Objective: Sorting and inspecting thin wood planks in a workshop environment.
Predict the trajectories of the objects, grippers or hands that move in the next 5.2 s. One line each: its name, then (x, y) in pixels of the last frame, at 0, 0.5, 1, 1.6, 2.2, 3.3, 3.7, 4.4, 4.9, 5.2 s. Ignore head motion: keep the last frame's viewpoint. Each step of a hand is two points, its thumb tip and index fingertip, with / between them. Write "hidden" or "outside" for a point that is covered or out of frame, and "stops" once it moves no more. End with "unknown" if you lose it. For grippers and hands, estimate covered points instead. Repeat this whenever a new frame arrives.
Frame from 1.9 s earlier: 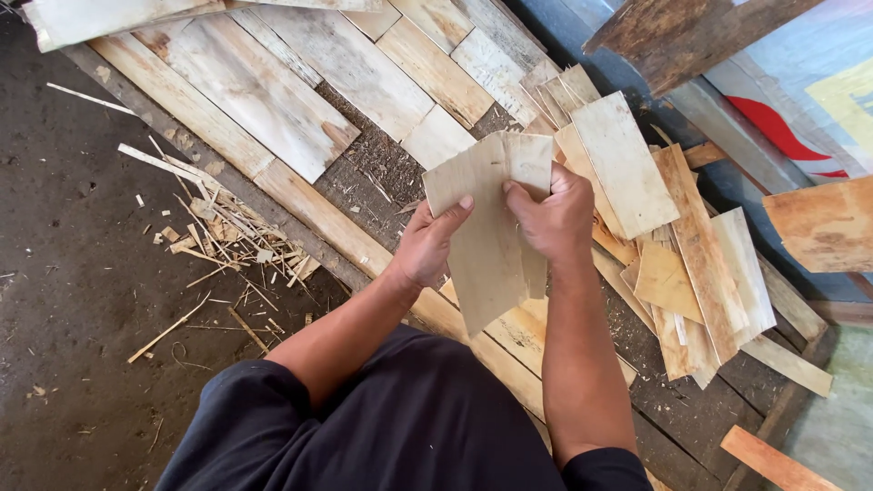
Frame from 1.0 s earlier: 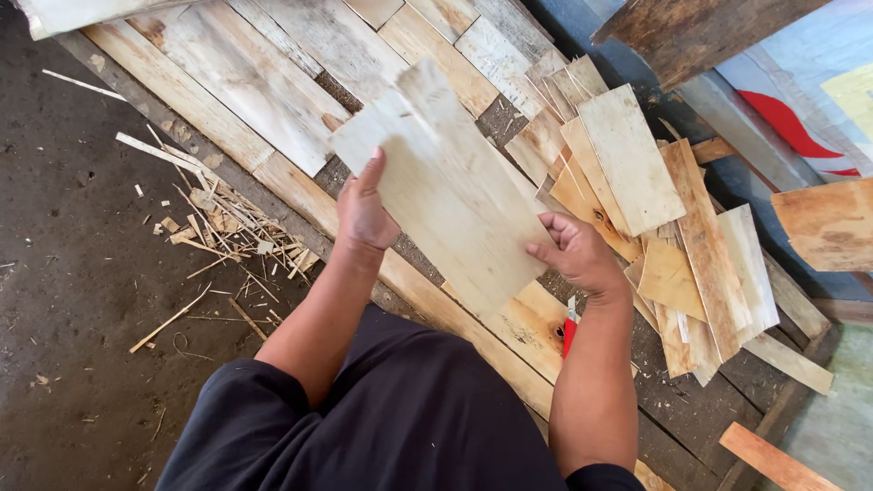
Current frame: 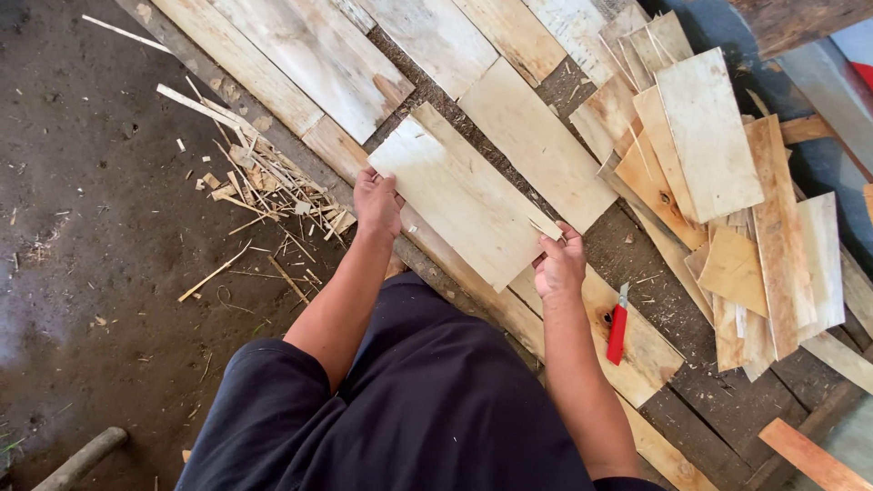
pale veneer sheet: (461, 195) (463, 181) (462, 188) (465, 185) (459, 176) stops
thin plank with dark knot: (600, 321) (600, 321) (600, 321) (600, 321) (600, 321) (600, 321) (600, 321) (600, 321) (600, 321) (584, 307)
red utility knife: (618, 327) (618, 327) (618, 327) (618, 327) (618, 327) (618, 327) (618, 327) (635, 323) (659, 356) (666, 383)
left hand: (392, 170)/(386, 162) (393, 168)/(387, 168) (390, 172)/(366, 152) (396, 170)/(374, 140) (391, 160)/(377, 138) (386, 155)/(371, 129) (386, 151)/(372, 126) (511, 253)/(516, 205) (514, 254)/(515, 205) (504, 244)/(511, 202)
right hand: (542, 237)/(557, 221) (540, 215)/(555, 208) (535, 221)/(548, 216) (536, 217)/(548, 214) (529, 211)/(546, 208) (522, 209)/(537, 207) (557, 253)/(571, 244) (591, 329)/(619, 317) (620, 356)/(631, 353) (633, 375)/(640, 379)

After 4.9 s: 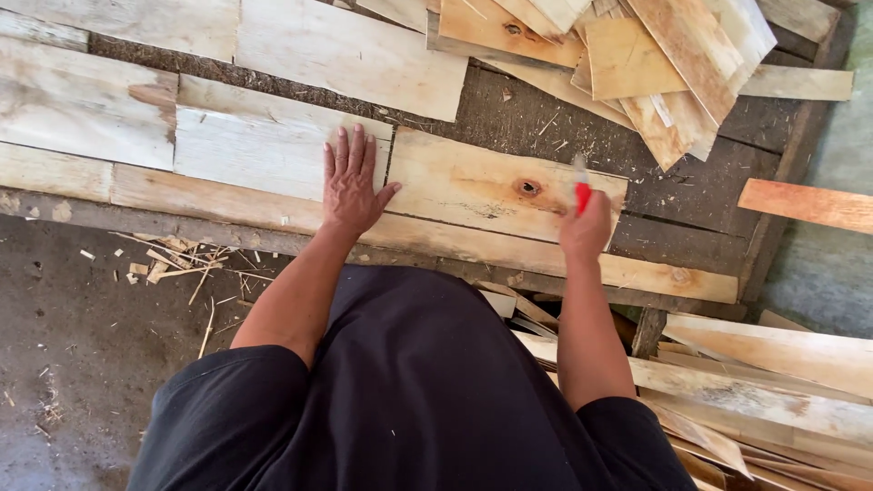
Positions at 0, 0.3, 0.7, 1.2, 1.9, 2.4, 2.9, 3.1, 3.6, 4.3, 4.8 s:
thin plank with dark knot: (505, 188) (499, 187) (500, 190) (498, 193) (499, 196) (499, 196) (502, 196) (514, 198) (490, 154) (244, 93) (262, 94)
red utility knife: (582, 194) (622, 209) (627, 212) (626, 218) (634, 220) (636, 222) (636, 220) (642, 216) (665, 213) (413, 199) (442, 206)
left hand: (400, 182)/(369, 134) (384, 178)/(361, 133) (380, 179)/(360, 134) (381, 181)/(362, 134) (376, 179)/(359, 136) (381, 176)/(356, 138) (386, 184)/(374, 167) (389, 181)/(371, 165) (302, 123)/(304, 108) (272, 144)/(254, 126) (269, 141)/(246, 123)
right hand: (576, 208)/(585, 198) (608, 214)/(617, 213) (604, 216)/(615, 214) (598, 221)/(609, 219) (611, 219)/(616, 221) (613, 220)/(618, 223) (612, 220)/(617, 219) (618, 214)/(621, 215) (639, 207)/(647, 207) (409, 191)/(410, 187) (438, 202)/(436, 196)

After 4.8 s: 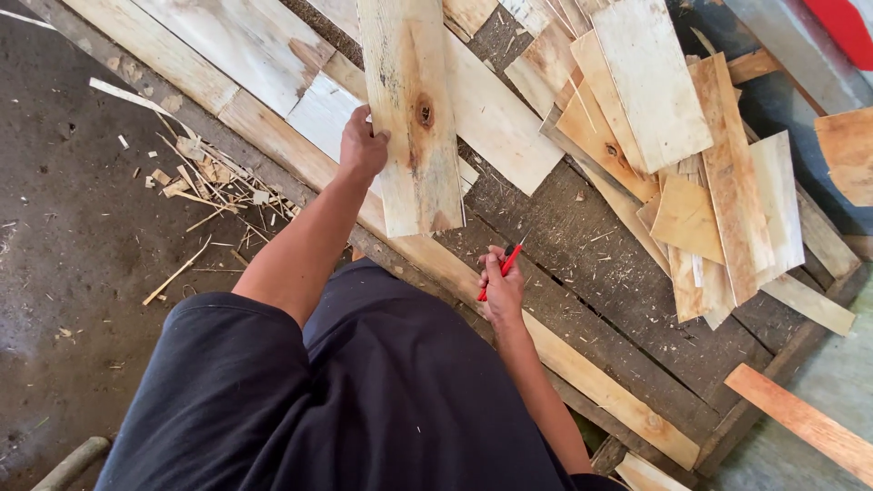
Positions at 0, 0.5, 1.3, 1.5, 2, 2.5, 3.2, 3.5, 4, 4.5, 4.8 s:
red utility knife: (506, 265) (497, 199) (459, 123) (457, 125) (457, 129) (457, 141) (461, 156) (461, 160) (461, 171) (458, 184) (458, 190)
left hand: (387, 130)/(376, 106) (435, 201)/(439, 138) (434, 206)/(445, 140) (434, 206)/(445, 139) (434, 203)/(443, 138) (434, 201)/(443, 138) (435, 202)/(446, 135) (434, 201)/(446, 133) (433, 200)/(445, 132) (430, 197)/(449, 132) (425, 187)/(453, 135)
right hand: (491, 255)/(491, 249) (484, 212)/(493, 194) (463, 140)/(469, 104) (462, 142)/(468, 106) (463, 144)/(466, 111) (461, 158)/(466, 124) (466, 178)/(469, 142) (466, 182)/(468, 145) (464, 196)/(468, 158) (466, 207)/(465, 169) (465, 210)/(466, 175)

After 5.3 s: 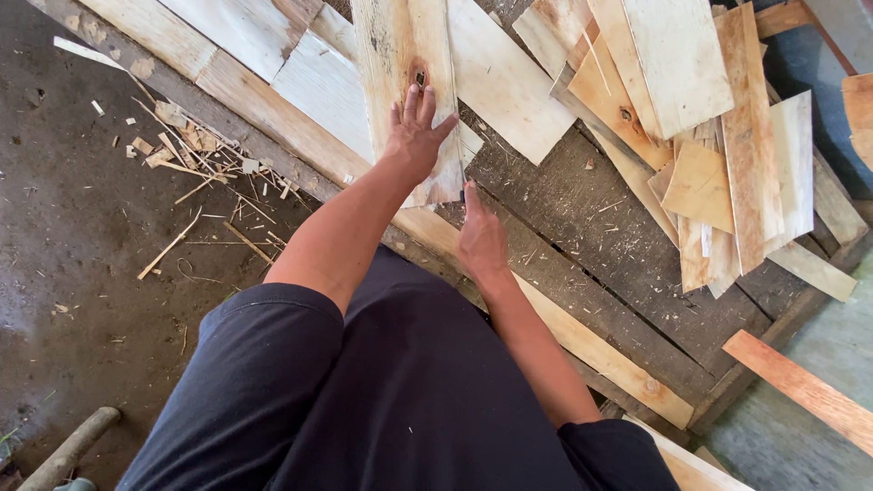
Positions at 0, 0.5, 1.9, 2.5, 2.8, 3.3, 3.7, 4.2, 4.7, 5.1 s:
thin plank with dark knot: (405, 68) (408, 73) (412, 70) (421, 67) (421, 88) (431, 91) (433, 88) stops
red utility knife: (465, 195) (478, 200) (569, 208) (636, 207) (534, 117) outside outside outside outside outside
long thin wood sliver: hidden hidden (569, 154) (690, 225) stops
left hand: (418, 158)/(456, 114) (428, 170)/(456, 114) (426, 171)/(458, 115) (443, 102)/(442, 76) (444, 52)/outside (447, 55)/outside (450, 51)/outside (442, 31)/outside (446, 22)/outside (444, 32)/outside
right hand: (472, 213)/(470, 183) (479, 222)/(488, 190) (554, 215)/(573, 208) (616, 213)/(654, 195) (531, 141)/(554, 98) (483, 4)/outside outside outside (492, 5)/outside (491, 16)/outside

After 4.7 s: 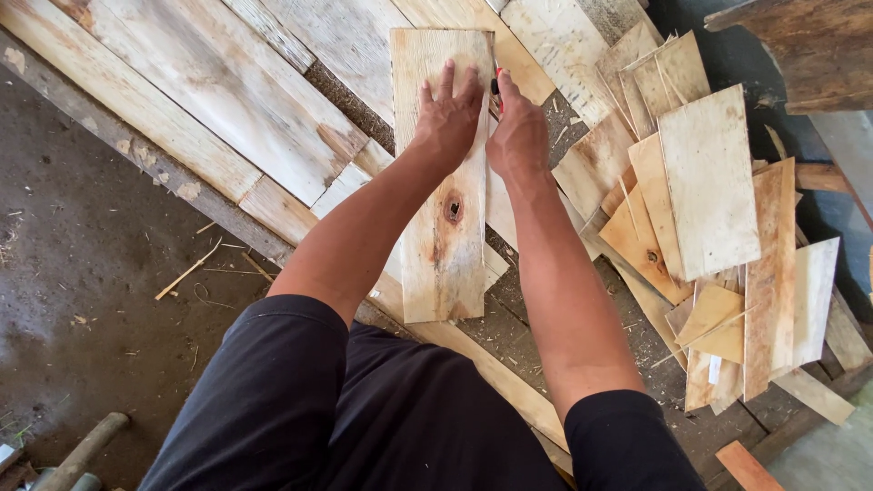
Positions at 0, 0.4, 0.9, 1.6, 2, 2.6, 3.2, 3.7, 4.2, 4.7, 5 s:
thin plank with dark knot: (442, 180) (442, 176) (440, 173) (424, 164) (424, 164) (424, 164) (425, 159) (424, 146) (471, 142) (553, 247) (546, 316)
red utility knife: (498, 90) (497, 103) (528, 174) (523, 343) (524, 334) (498, 303) (489, 288) (489, 292) (536, 326) (623, 394) (617, 411)
left hand: (458, 127)/(479, 81) (456, 135)/(481, 76) (459, 142)/(475, 73) (493, 48)/(490, 38) (487, 54)/(486, 45) (216, 312)/(201, 311) (392, 260)/(371, 245) (395, 237)/(390, 230) (471, 280)/(469, 278) (404, 240)/(420, 229) (440, 283)/(437, 276)
right hand: (506, 123)/(509, 69) (504, 134)/(506, 93) (517, 197)/(532, 173) (515, 344)/(523, 340) (515, 331)/(525, 332) (485, 305)/(485, 302) (475, 293)/(474, 286) (471, 290)/(468, 288) (512, 314)/(518, 313) (607, 377)/(630, 371) (602, 398)/(619, 391)

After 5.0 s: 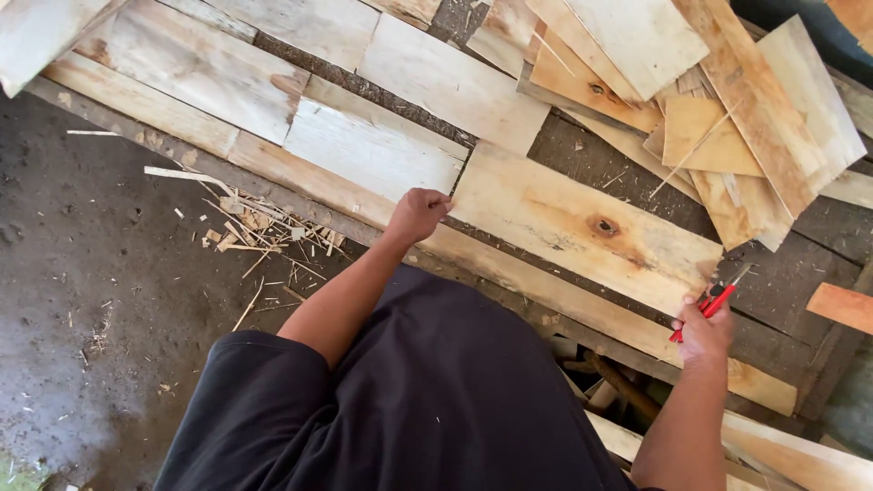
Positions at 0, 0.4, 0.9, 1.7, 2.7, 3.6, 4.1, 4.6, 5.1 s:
thin plank with dark knot: (584, 228) (571, 234) (561, 242) stops
red utility knife: (712, 304) (696, 299) (680, 296) (686, 303) (685, 296) (688, 295) (598, 271) (601, 270) (658, 260)
left hand: (450, 205)/(448, 204) (444, 214)/(441, 213) (442, 217)/(438, 217) (443, 217)/(435, 217) (438, 217)/(431, 214) (442, 204)/(433, 202) (455, 219)/(460, 189) (456, 218)/(463, 188) (466, 223)/(466, 186)
right hand: (686, 294)/(705, 282) (671, 294)/(688, 282) (656, 301)/(670, 299) (658, 307)/(674, 307) (657, 304)/(672, 303) (665, 297)/(677, 297) (592, 279)/(602, 269) (592, 280)/(604, 270) (651, 266)/(670, 260)

